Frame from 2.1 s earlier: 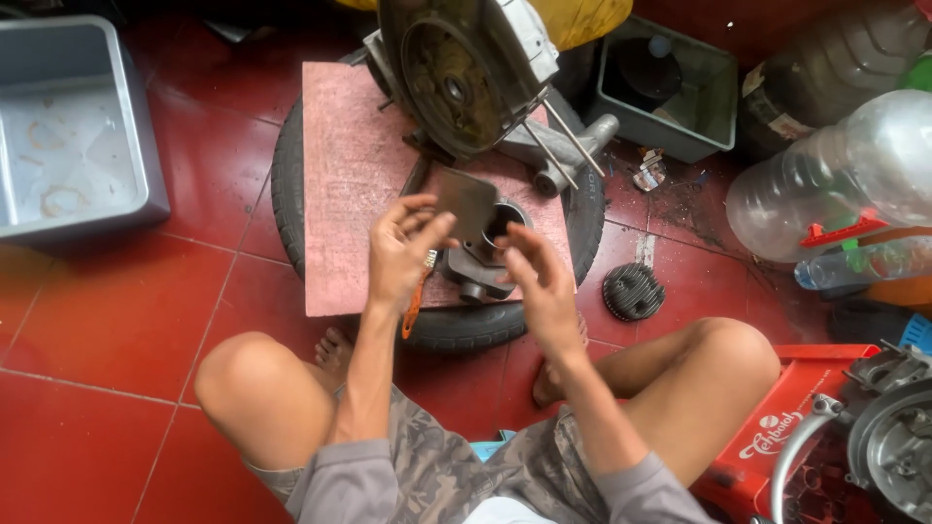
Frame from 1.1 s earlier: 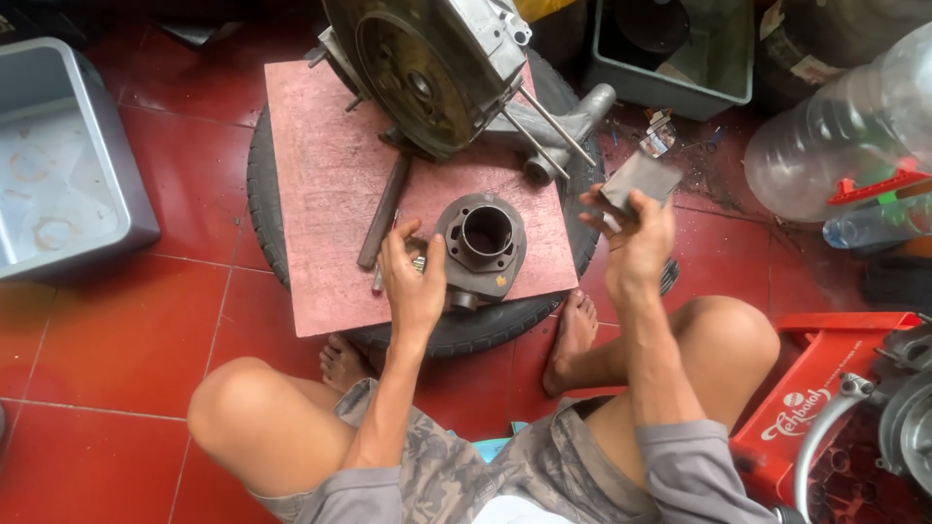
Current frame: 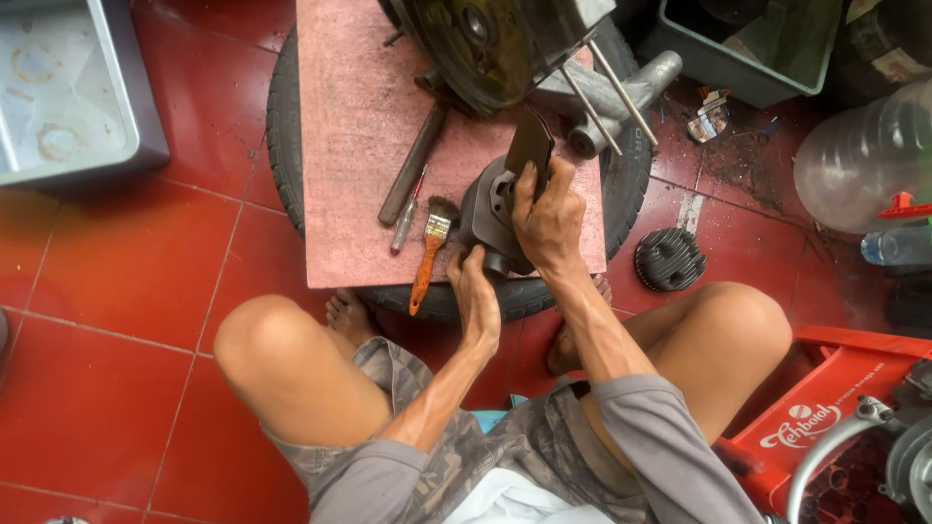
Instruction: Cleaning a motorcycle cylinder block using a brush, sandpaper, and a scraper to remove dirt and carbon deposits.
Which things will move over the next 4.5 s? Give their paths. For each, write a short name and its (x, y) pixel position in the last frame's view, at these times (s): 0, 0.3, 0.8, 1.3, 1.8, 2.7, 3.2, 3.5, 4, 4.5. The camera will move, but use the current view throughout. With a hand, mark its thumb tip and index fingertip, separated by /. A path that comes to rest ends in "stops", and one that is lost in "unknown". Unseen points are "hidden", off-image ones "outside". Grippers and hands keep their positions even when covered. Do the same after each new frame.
finned metal cylinder block: (498, 215) (514, 220) (567, 228) (530, 235) (529, 241) (525, 242) (525, 239) (525, 238) (523, 237) (514, 235)
square piece of dark sandpaper: (530, 150) (582, 167) (685, 193) (635, 193) (646, 192) (592, 243) (619, 232) (622, 217) (587, 256) (558, 263)
left hand: (475, 254)/(480, 250) (477, 261)/(502, 281) (527, 221)/(536, 237) (504, 216)/(501, 220) (511, 234)/(497, 247) (522, 230)/(501, 236) (520, 229)/(501, 235) (519, 226)/(499, 233) (520, 228)/(502, 231) (511, 217)/(491, 224)
right hand: (531, 166)/(539, 163) (576, 180)/(590, 180) (681, 204)/(713, 204) (638, 202)/(663, 206) (648, 193)/(654, 204) (592, 248)/(577, 245) (623, 234)/(629, 213) (617, 210)/(626, 207) (600, 267)/(572, 248) (584, 276)/(561, 248)

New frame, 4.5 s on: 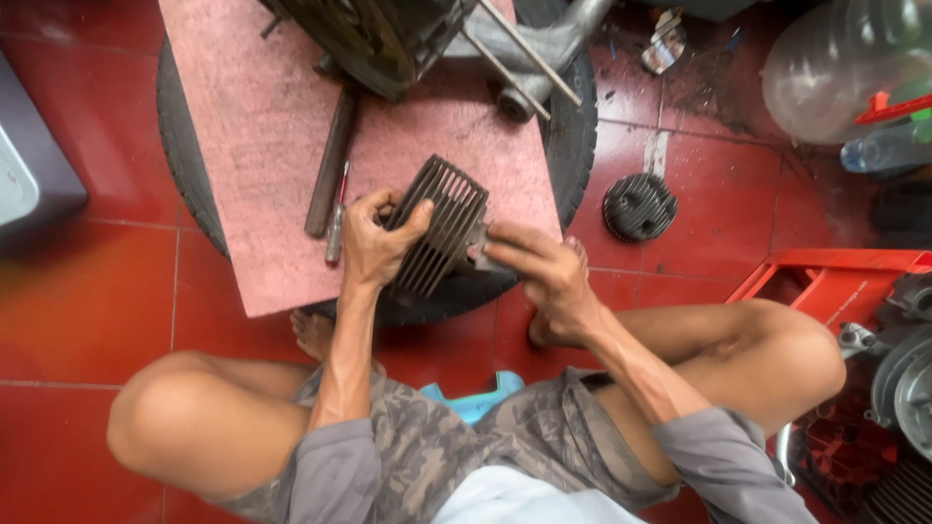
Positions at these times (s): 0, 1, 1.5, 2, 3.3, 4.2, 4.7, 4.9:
square piece of dark sandpaper: (491, 249) (503, 243) (514, 234) (510, 225) (500, 220) (483, 223) (507, 217) hidden
left hand: (431, 208)/(415, 218) (434, 212)/(419, 223) (445, 192)/(429, 226) (446, 196)/(426, 218) (458, 230)/(420, 224) (457, 225)/(417, 225) (452, 204)/(417, 214) (448, 198)/(417, 207)
right hand: (523, 256)/(490, 234) (528, 252)/(481, 238) (526, 249)/(495, 225) (485, 228)/(489, 198) (480, 208)/(485, 172) (489, 259)/(475, 189) (481, 233)/(483, 193) (488, 229)/(489, 174)

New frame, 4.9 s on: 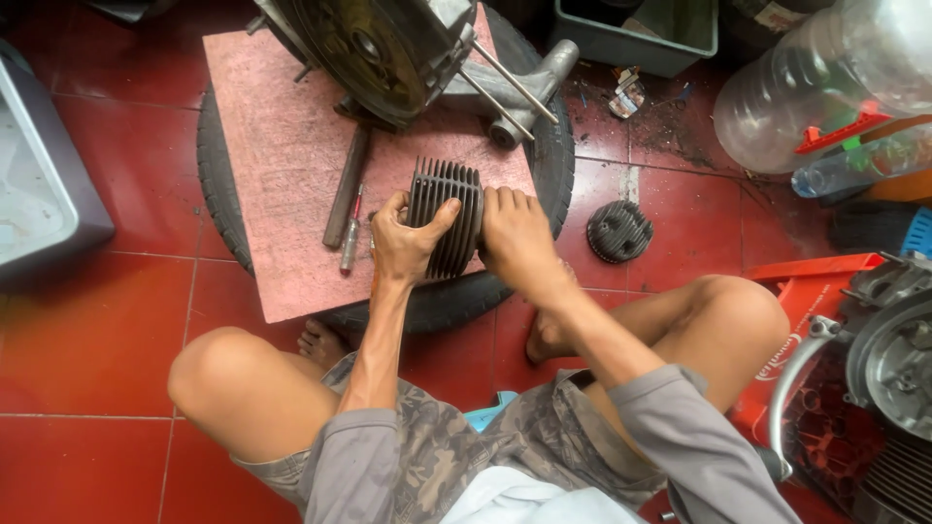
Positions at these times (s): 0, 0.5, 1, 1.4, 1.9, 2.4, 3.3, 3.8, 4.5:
finned metal cylinder block: (446, 215) (454, 216) (453, 215) (449, 217) (450, 216) (445, 219) (427, 215) (423, 218) (432, 218)
square piece of dark sandpaper: hidden hidden hidden hidden hidden (511, 219) (498, 222) (497, 201) (503, 194)
left hand: (460, 200)/(433, 211) (476, 208)/(442, 215) (478, 209)/(446, 216) (467, 199)/(441, 209) (463, 213)/(437, 219) (460, 201)/(434, 214) (431, 193)/(416, 213) (436, 204)/(415, 222) (448, 197)/(426, 218)
right hand: (490, 240)/(491, 189) (498, 235)/(497, 198) (488, 252)/(487, 201) (500, 218)/(493, 185) (483, 261)/(486, 199) (505, 262)/(487, 210) (486, 263)/(463, 222) (490, 250)/(468, 192) (485, 225)/(467, 175)

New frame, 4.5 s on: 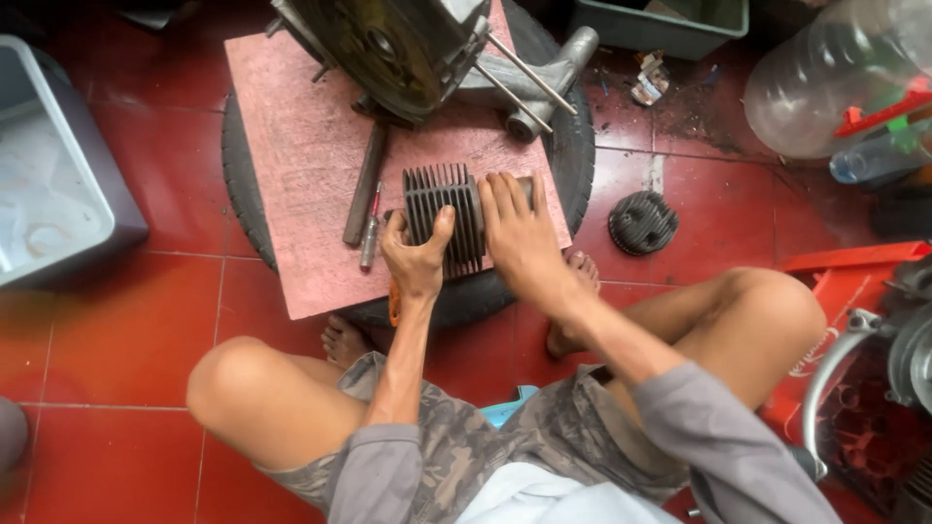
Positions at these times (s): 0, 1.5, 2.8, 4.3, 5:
square piece of dark sandpaper: (517, 195) hidden (529, 216) (523, 231) (564, 223)
left hand: (460, 199)/(438, 220) (469, 217)/(442, 225) (483, 214)/(455, 222) (473, 209)/(446, 223) (451, 233)/(431, 235)
right hand: (498, 226)/(480, 176) (503, 267)/(493, 197) (511, 249)/(503, 211) (503, 268)/(493, 231) (567, 234)/(556, 223)

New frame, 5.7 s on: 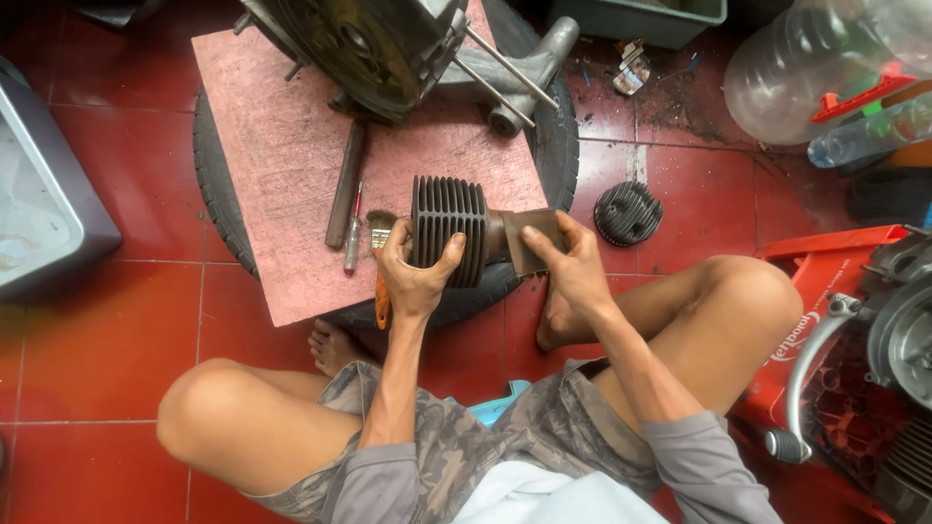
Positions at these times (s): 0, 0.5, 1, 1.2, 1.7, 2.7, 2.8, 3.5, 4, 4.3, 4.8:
square piece of dark sandpaper: (532, 240) (545, 241) (549, 226) (550, 226) (524, 234) (517, 229) (513, 226) (508, 229) (509, 219) stops
left hand: (466, 232)/(439, 236) (458, 234)/(434, 239) (461, 229)/(436, 232) (457, 228)/(433, 233) (457, 221)/(434, 230) (448, 203)/(424, 223) (442, 202)/(421, 221) (458, 204)/(432, 223) (465, 212)/(436, 226) stops
right hand: (514, 234)/(521, 221) (541, 241)/(541, 247) (536, 232)/(556, 206) (527, 231)/(542, 213) (502, 235)/(510, 215) (487, 229)/(499, 225) (483, 223)/(492, 220) (492, 225)/(500, 223) stops

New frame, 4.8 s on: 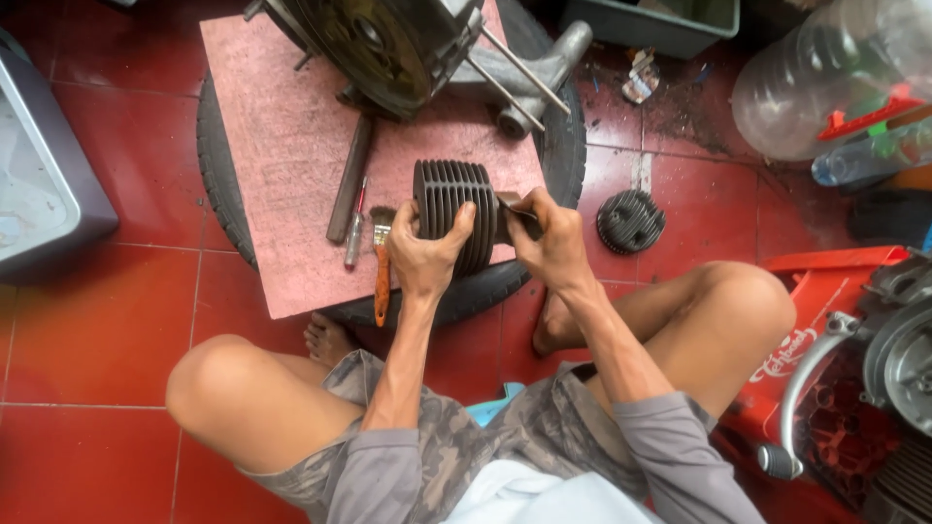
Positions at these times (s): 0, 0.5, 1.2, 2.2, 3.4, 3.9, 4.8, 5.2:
square piece of dark sandpaper: (520, 214) (525, 226) (524, 208) (529, 214) (520, 194) (511, 232) (511, 220) (509, 236)
left hand: (476, 202)/(446, 215) (473, 199)/(446, 215) (479, 224)/(450, 226) (477, 234)/(446, 230) (470, 218)/(443, 223) (464, 206)/(436, 218) (459, 192)/(432, 213) (464, 194)/(438, 211)
right hand: (506, 217)/(513, 214) (504, 224)/(510, 219) (501, 215)/(513, 209) (502, 233)/(513, 226) (485, 209)/(500, 204) (494, 227)/(499, 230) (490, 211)/(498, 215) (493, 229)/(499, 230)

